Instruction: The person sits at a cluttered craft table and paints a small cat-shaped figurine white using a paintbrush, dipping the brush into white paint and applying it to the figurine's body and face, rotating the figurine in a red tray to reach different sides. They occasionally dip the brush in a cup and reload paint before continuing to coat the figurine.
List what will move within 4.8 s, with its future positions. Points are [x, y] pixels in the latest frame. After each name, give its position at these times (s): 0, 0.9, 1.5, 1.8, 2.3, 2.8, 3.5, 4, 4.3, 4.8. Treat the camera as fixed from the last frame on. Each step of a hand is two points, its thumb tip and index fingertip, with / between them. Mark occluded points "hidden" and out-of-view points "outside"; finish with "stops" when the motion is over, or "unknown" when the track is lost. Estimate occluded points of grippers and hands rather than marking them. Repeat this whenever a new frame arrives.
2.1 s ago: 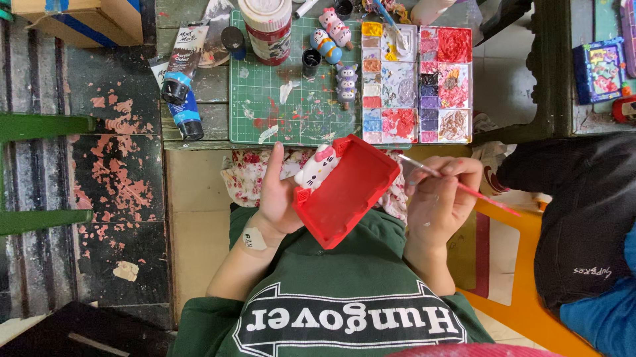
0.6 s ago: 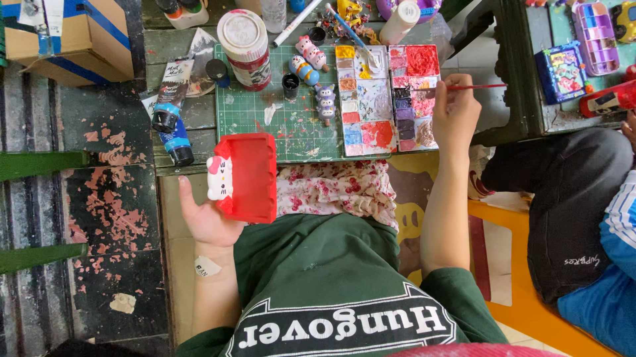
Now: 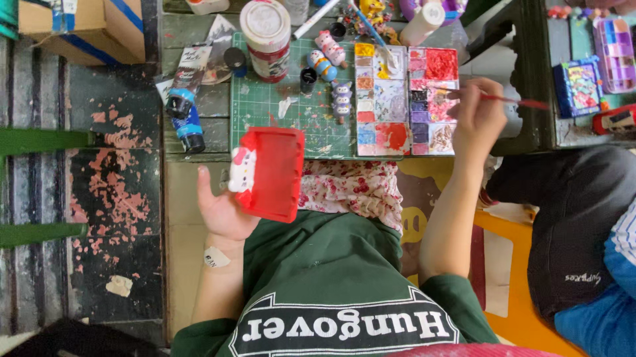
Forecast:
red tray with white cat figurine: [268, 174] [335, 217] stops
thin red paintbrush: [489, 97] [413, 186] [407, 181] stops
left hand: [197, 170]/[255, 148] [260, 195]/[325, 187] stops
right hand: [471, 83]/[470, 80] [367, 185]/[371, 183] [366, 185]/[365, 182] stops

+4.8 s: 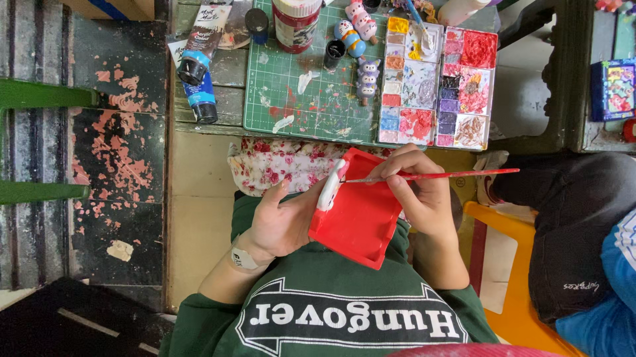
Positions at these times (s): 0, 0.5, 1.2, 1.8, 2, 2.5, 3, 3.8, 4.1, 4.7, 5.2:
red tray with white cat figurine: [358, 207] [354, 200] [271, 154] [272, 156] [272, 156] [277, 156] [296, 160] [347, 190] [353, 195] stops
thin red paintbrush: [430, 176] [446, 169] [523, 94] [517, 105] [518, 100] [508, 93] [512, 95] [437, 174] [433, 174] stops
left hand: [281, 181]/[345, 174] [281, 170]/[339, 170] [188, 152]/[259, 137] [189, 153]/[260, 140] [189, 152]/[260, 139] [193, 151]/[261, 138] [216, 147]/[283, 143] [270, 170]/[335, 162] [275, 176]/[338, 166] [279, 179]/[340, 169] [280, 179]/[339, 167]
right hand: [390, 177]/[389, 175] [418, 167]/[415, 164] [497, 84]/[493, 89] [492, 95]/[490, 97] [492, 90]/[493, 91] [484, 82]/[485, 85] [489, 81]/[490, 83] [388, 166]/[399, 163] [388, 168]/[399, 169] stops

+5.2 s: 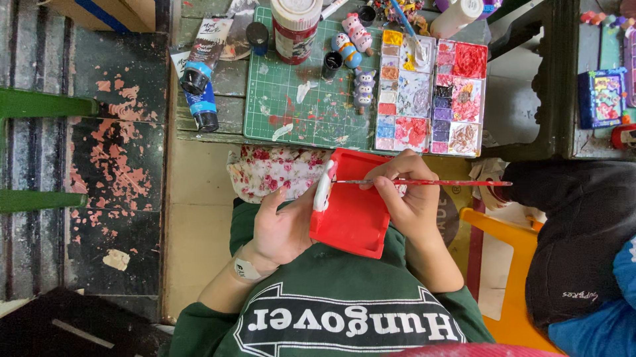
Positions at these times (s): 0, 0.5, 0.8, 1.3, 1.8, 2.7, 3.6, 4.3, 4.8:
red tray with white cat figurine: [352, 202] [351, 202] [343, 181] [331, 173] [337, 181] [321, 150] [310, 156] [299, 139] [307, 135]
thin red paintbrush: [422, 182] [423, 182] [472, 169] [472, 202] [395, 182] [375, 176] [367, 173] [355, 158] [353, 165]
left hand: [279, 186]/[336, 174] [277, 185]/[337, 172] [268, 161]/[330, 156] [273, 143]/[324, 136] [291, 139]/[340, 149] [310, 181]/[278, 120] [295, 180]/[275, 122] [305, 164]/[246, 117] [313, 175]/[249, 120]
right hand: [379, 176]/[390, 178] [383, 173]/[394, 175] [476, 152]/[466, 159] [456, 162]/[452, 159] [370, 185]/[378, 158] [347, 175]/[370, 155] [327, 188]/[362, 160] [324, 161]/[348, 138] [335, 150]/[358, 146]

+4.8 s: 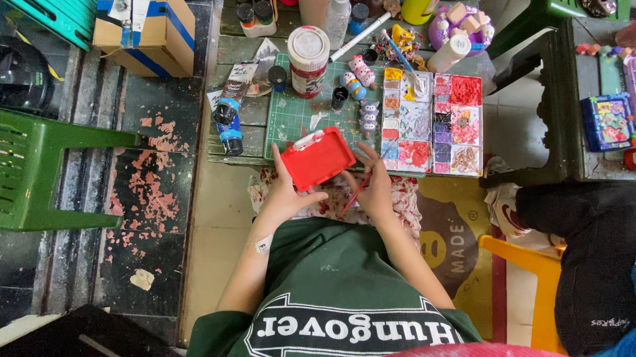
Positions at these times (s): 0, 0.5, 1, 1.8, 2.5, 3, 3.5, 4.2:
red tray with white cat figurine: [318, 158] [318, 157] [318, 157] [318, 157] [311, 150] stops
thin red paintbrush: [362, 185] [382, 192] [428, 190] [428, 191] [423, 197] [438, 204] [443, 205] [438, 194]
left hand: [325, 195]/[268, 145] [292, 199]/[266, 149] [276, 176]/[269, 175] [311, 199]/[271, 146] [298, 177]/[259, 143] [288, 167]/[260, 137] [292, 169]/[273, 141] [293, 170]/[273, 141]
right hand: [344, 172]/[365, 168] [368, 173]/[382, 173] [415, 171]/[433, 179] [412, 177]/[423, 182] [408, 179]/[419, 185] [437, 179]/[428, 182] [451, 190]/[437, 177] [428, 179]/[427, 176]

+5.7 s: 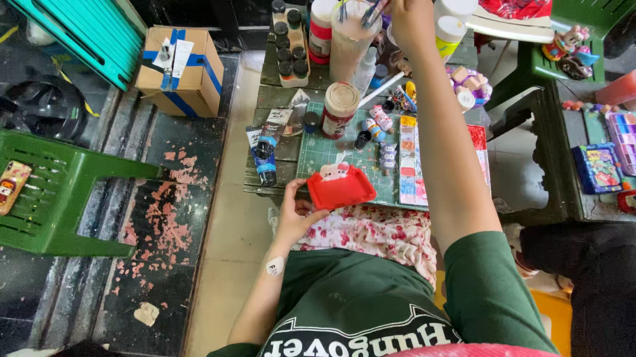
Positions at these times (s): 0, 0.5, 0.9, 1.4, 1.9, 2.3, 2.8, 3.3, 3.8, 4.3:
thin red paintbrush: hidden hidden hidden outside outside [374, 7] [393, 10] [379, 34] [385, 4] [351, 4]
left hand: [332, 211]/[308, 175] [331, 211]/[308, 176] [325, 200]/[300, 163] [327, 204]/[305, 155] [327, 202]/[308, 156] [323, 201]/[308, 156] [322, 193]/[306, 155] [321, 196]/[306, 158] stops

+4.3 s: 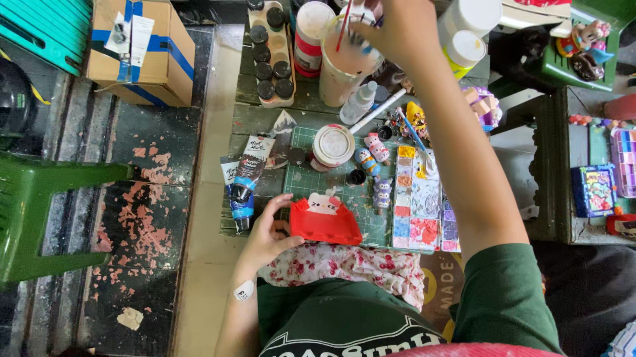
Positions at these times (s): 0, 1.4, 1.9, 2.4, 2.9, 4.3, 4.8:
thin red paintbrush: [347, 15] [366, 13] [434, 52] [479, 244] [376, 265] [469, 237] [449, 217]
left hand: [303, 243]/[290, 196] [303, 242]/[288, 194] [295, 235]/[284, 190] [300, 237]/[273, 200] [280, 245]/[269, 231] [300, 267]/[292, 243] [299, 257]/[293, 241]
right hand: [355, 32]/[362, 7] [371, 6]/outside [455, 49]/[439, 56] [473, 230]/[486, 233] [365, 264]/[364, 261] [458, 229]/[462, 231] [445, 212]/[444, 212]

